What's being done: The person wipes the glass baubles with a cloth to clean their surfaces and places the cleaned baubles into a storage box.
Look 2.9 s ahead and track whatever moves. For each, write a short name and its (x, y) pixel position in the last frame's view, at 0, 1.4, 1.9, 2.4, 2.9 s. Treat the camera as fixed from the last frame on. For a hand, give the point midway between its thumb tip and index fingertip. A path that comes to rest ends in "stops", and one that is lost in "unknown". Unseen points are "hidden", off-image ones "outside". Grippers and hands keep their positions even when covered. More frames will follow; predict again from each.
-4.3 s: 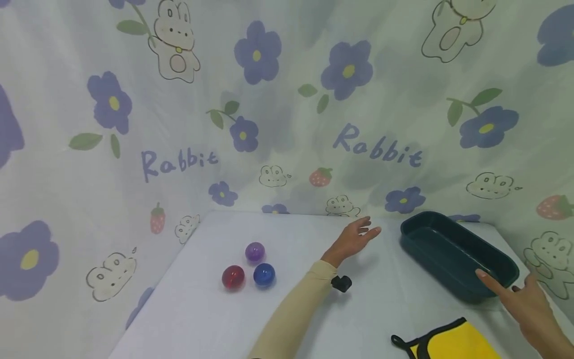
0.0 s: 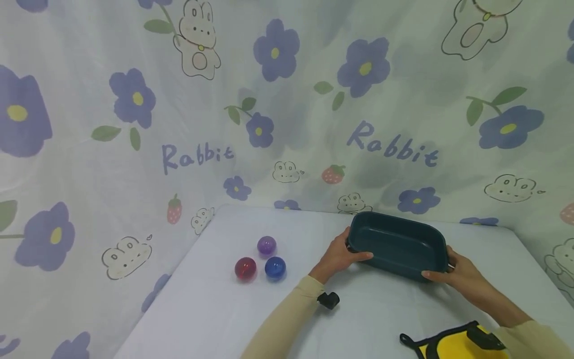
dark teal storage box: (398, 246) (363, 244) (355, 245) (350, 247) (350, 247)
left hand: (351, 241) (323, 244) (315, 246) (310, 248) (309, 248)
right hand: (429, 258) (389, 255) (380, 256) (376, 258) (376, 258)

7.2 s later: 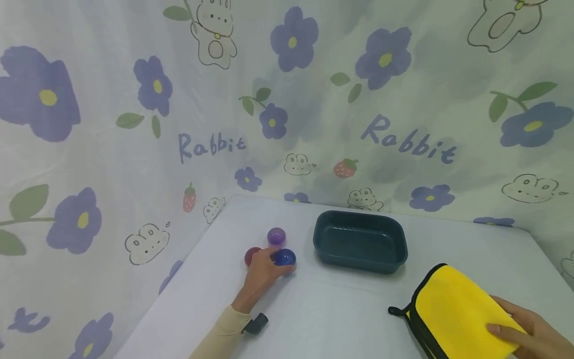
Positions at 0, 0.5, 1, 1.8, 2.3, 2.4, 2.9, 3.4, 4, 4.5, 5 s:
blue glass bauble: (285, 259) (292, 250) (319, 239) (354, 233) (355, 235) (356, 236) (358, 234) (356, 230) (361, 242) (366, 244) (363, 237)
yellow cloth with black trim: hidden (443, 287) (426, 268) (394, 234) (372, 235) (372, 236) (373, 237) (372, 238) (371, 237) (376, 239) (378, 242)
left hand: (277, 260) (283, 250) (312, 240) (348, 234) (350, 235) (350, 235) (352, 232) (349, 231) (360, 245) (362, 247) (357, 236)

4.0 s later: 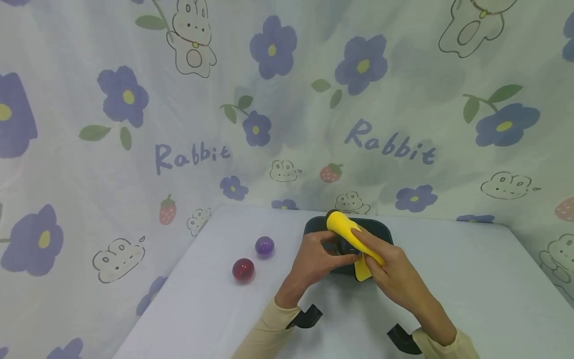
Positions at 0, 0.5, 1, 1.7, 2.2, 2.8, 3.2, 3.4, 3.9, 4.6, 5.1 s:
left hand: (347, 249) (348, 252) (343, 240) (340, 237) (338, 237) (346, 249) (347, 251) (346, 248) (343, 244) (338, 237) (338, 240)

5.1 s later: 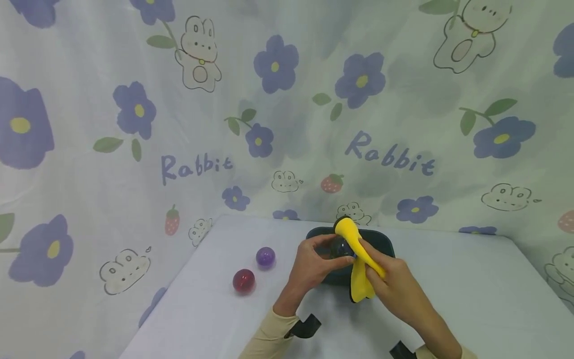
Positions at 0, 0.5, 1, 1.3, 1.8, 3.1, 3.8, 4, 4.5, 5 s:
blue glass bauble: (342, 248) (348, 254) (354, 259) (353, 255) (349, 250) (348, 256) (353, 258) (353, 257) (350, 250) (348, 248)
left hand: (339, 249) (347, 258) (350, 261) (347, 255) (344, 250) (345, 256) (351, 259) (349, 257) (345, 250) (343, 247)

